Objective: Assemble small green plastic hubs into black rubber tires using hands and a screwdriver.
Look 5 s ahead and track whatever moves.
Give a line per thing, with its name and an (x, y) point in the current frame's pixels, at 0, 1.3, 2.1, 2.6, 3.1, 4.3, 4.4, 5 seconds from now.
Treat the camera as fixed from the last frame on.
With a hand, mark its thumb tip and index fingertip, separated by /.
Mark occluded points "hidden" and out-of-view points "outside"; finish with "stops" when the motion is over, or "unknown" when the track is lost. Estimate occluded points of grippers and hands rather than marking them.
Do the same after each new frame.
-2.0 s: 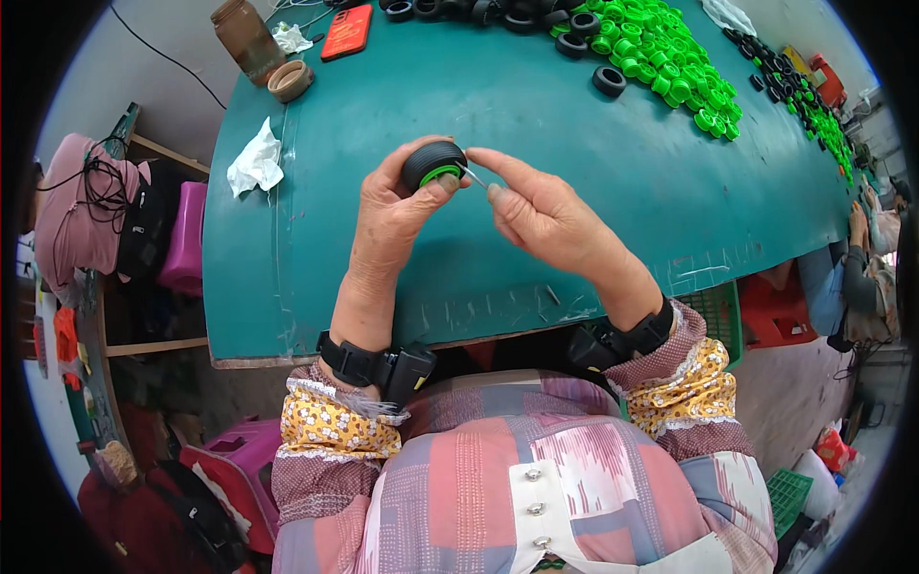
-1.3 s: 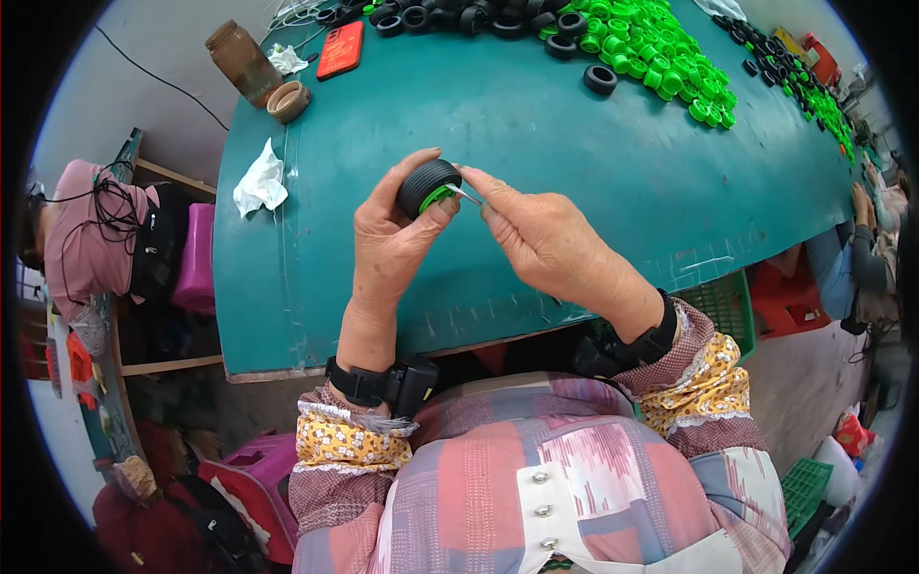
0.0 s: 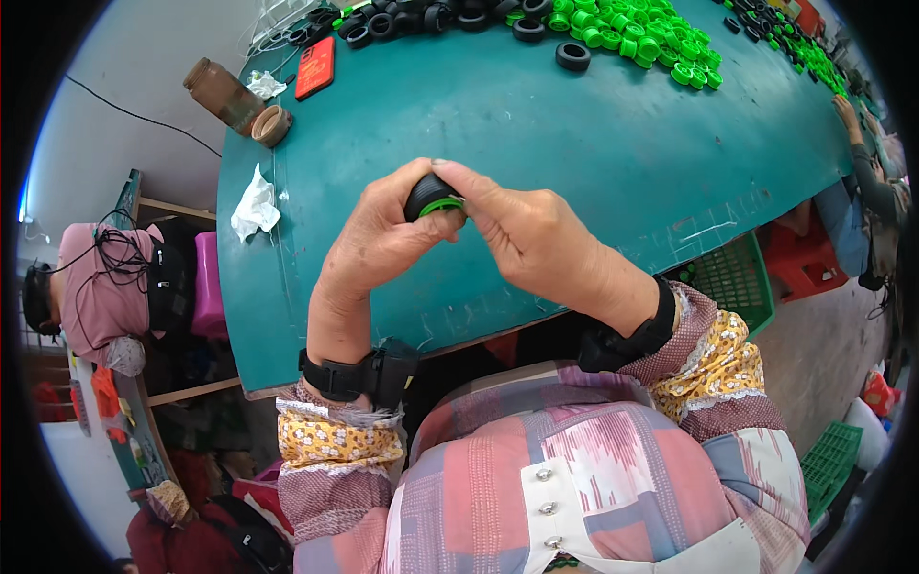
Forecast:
black toy wheel with green hub: (434, 199) (449, 198) (448, 179) (452, 181) (441, 173) (396, 166) (398, 173) (452, 171)
yellow-handled screwdriver: (468, 205) (471, 199) (477, 181) (480, 181) (474, 175) (529, 159) (539, 150) (600, 122)
left hand: (458, 220)/(459, 183) (467, 199)/(451, 163) (462, 182)/(451, 152) (467, 187)/(455, 159) (461, 175)/(445, 148) (409, 174)/(401, 163) (414, 182)/(409, 169) (417, 155)/(452, 154)
right hand: (473, 210)/(450, 164) (481, 198)/(462, 166) (482, 185)/(466, 147) (483, 183)/(464, 147) (478, 182)/(462, 143) (532, 172)/(522, 141) (544, 160)/(540, 138) (482, 150)/(474, 179)

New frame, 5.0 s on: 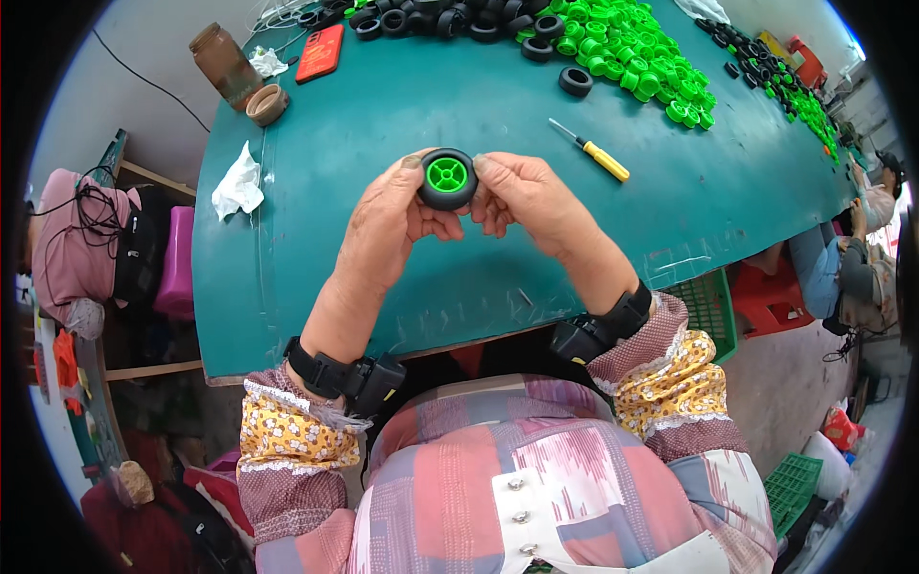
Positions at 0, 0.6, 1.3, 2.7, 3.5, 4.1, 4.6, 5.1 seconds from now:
black toy wheel with green hub: (447, 178) (461, 197) (471, 204) (583, 194) hidden hidden hidden hidden
yellow-handled screwdriver: (592, 151) (592, 151) (592, 151) (592, 151) (592, 151) (592, 151) (542, 134) (556, 172)
bunch of green plastic hubs: (668, 83) (668, 83) (668, 83) (668, 83) (668, 83) (647, 77) (597, 83) (578, 98)
left hand: (416, 157)/(448, 161) (449, 177)/(459, 175) (453, 181)/(462, 183) (463, 214)/(448, 176) (357, 187)/(352, 154) (576, 159)/(579, 149) (512, 156)/(512, 141) (529, 193)/(537, 167)
right hand: (478, 161)/(465, 189) (463, 171)/(466, 176) (482, 153)/(481, 198) (556, 220)/(582, 164) (751, 173)/(745, 173) (687, 88)/(687, 89) (620, 65)/(620, 64) (644, 85)/(642, 79)

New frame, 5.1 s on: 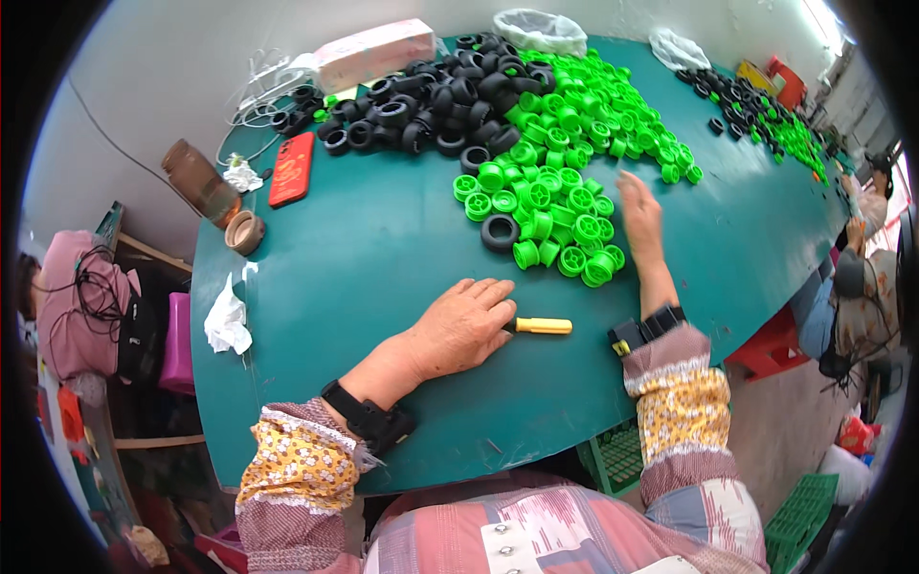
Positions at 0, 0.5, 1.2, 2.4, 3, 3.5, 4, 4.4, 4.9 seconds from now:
yellow-handled screwdriver: (523, 326) (522, 342) (522, 342) (522, 342) (522, 342) (522, 342) (522, 342) (522, 342) (536, 352)
bunch of black rubber tires: (388, 121) (403, 123) (411, 139) (394, 218) (384, 236) (406, 214) (402, 235) (402, 257) (401, 257)
left hand: (499, 337)/(507, 311) (413, 79)/(408, 72) (406, 117)/(420, 110) (365, 153)/(364, 134) (360, 114)/(344, 98) (404, 156)/(385, 131) (418, 231)/(411, 210) (393, 284)/(383, 246) (352, 311)/(298, 252)
right hand: (624, 184)/(622, 173) (665, 209)/(660, 207) (656, 203)/(653, 203) (640, 197)/(639, 195) (645, 202)/(643, 202) (642, 200)/(640, 201) (637, 189)/(633, 187) (635, 238)/(634, 233) (554, 351)/(560, 312)

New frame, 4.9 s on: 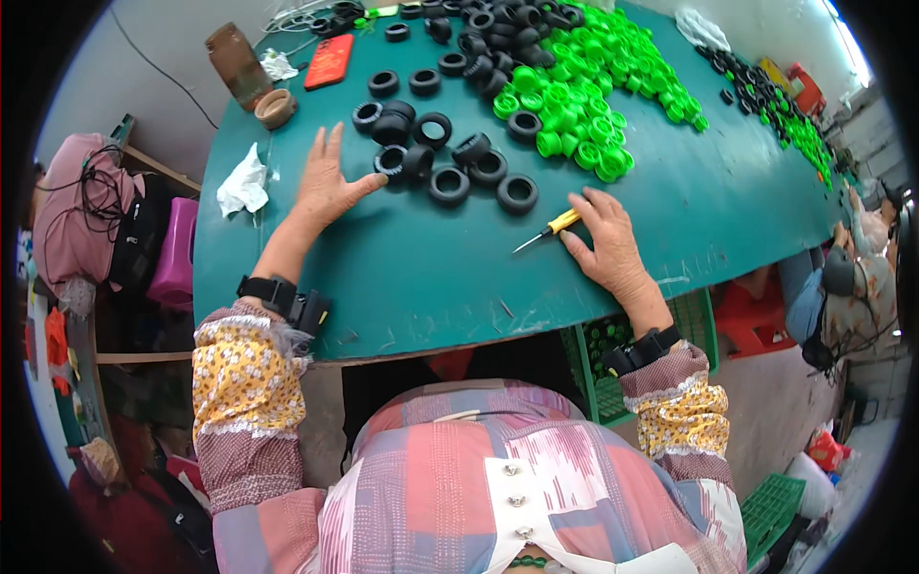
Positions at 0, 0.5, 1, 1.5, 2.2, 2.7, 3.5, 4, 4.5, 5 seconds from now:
yellow-handled screwdriver: (554, 227) (573, 233) (576, 211) stops
left hand: (378, 178)/(335, 120) (391, 178)/(371, 117) (383, 182)/(366, 119) (381, 177)/(356, 121) (514, 226)/(561, 209) (480, 221)/(509, 182) (484, 214)/(525, 185) (549, 277)/(575, 272) (528, 248)/(556, 237) (547, 275)/(577, 264)
right hand: (568, 234)/(578, 196) (586, 248)/(595, 236) (592, 220)/(587, 206) (572, 195)/(573, 172) (500, 53)/(496, 57) (522, 73)/(510, 78) (517, 67)/(508, 73) (507, 330)/(481, 343) (553, 530)/(534, 513) (511, 563)/(494, 544)

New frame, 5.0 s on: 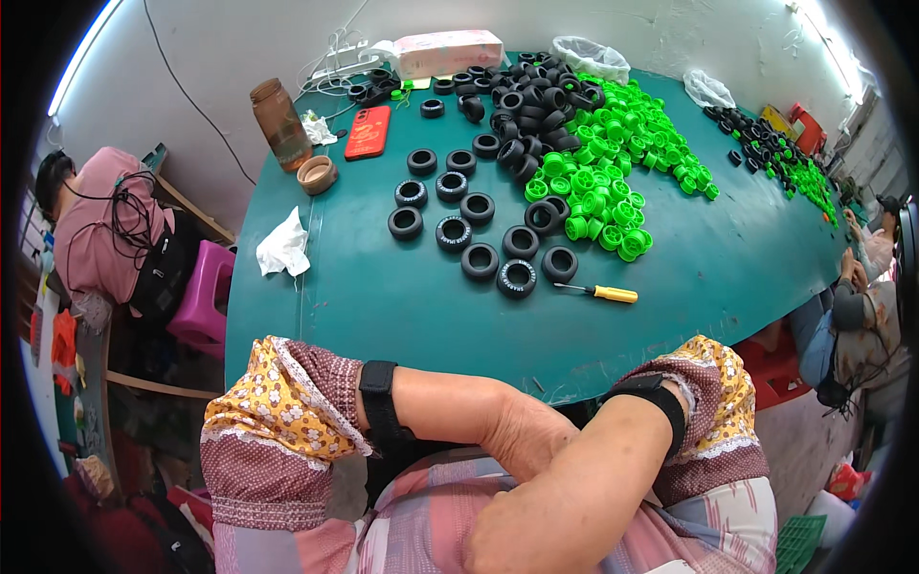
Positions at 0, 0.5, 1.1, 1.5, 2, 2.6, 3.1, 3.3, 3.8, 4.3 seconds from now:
black rubber tire: (480, 261) (480, 261) (480, 261) (480, 261) (480, 261) (480, 261) (480, 261) (480, 261) (474, 251) (461, 220)
green plastic hub: hidden hidden hidden hidden hidden hidden (630, 247) (630, 247) (630, 247) (631, 223)
left hand: (578, 354)/(604, 344) (576, 366)/(601, 356) (582, 463)/(605, 458) (573, 466)/(596, 462) (564, 435)/(589, 427) (453, 354)/(460, 344) (469, 296)/(472, 255) (474, 271)/(473, 236) (475, 266)/(461, 229) (460, 233)/(457, 201)
right hand: outside outside (543, 569)/(531, 557) (522, 543)/(512, 536) (477, 478)/(464, 480) (668, 220)/(662, 216) (657, 230)/(652, 228) (657, 233)/(653, 228) (638, 255)/(642, 237) (615, 232)/(628, 221)

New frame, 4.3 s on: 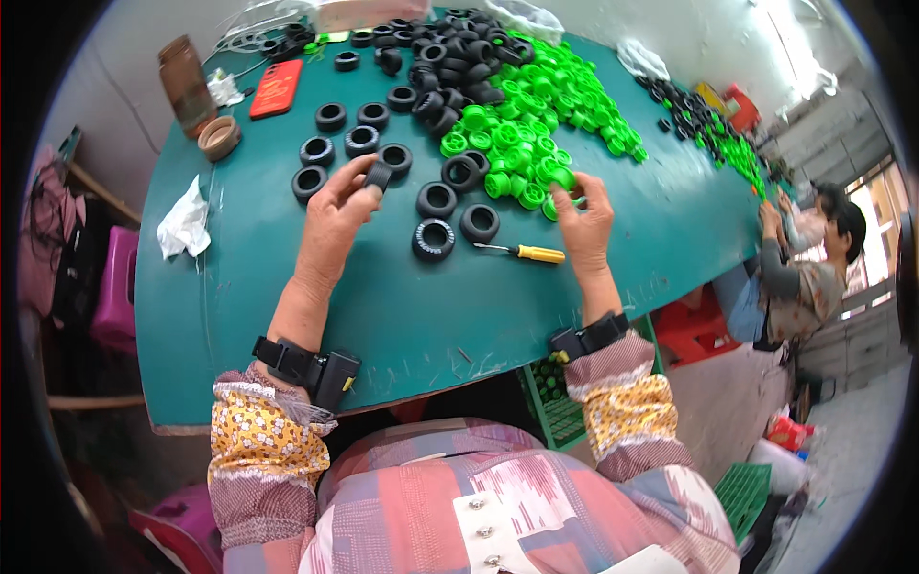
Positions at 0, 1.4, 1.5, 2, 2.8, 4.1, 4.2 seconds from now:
black rubber tire: (375, 178) (371, 230) (365, 246) (364, 273) (367, 282) (381, 197) (385, 194)
green plastic hub: (563, 181) (395, 223) (389, 236) (375, 266) (379, 299) (395, 200) (401, 197)
left hand: (373, 193)/(371, 157) (368, 222)/(377, 197) (365, 238)/(372, 207) (358, 244)/(370, 233) (343, 288)/(361, 239) (363, 187)/(387, 170) (363, 188)/(386, 170)
right hand: (545, 190)/(560, 179) (412, 222)/(401, 247) (403, 238)/(393, 241) (398, 249)/(390, 236) (367, 300)/(378, 272) (393, 207)/(398, 177) (395, 207)/(401, 178)

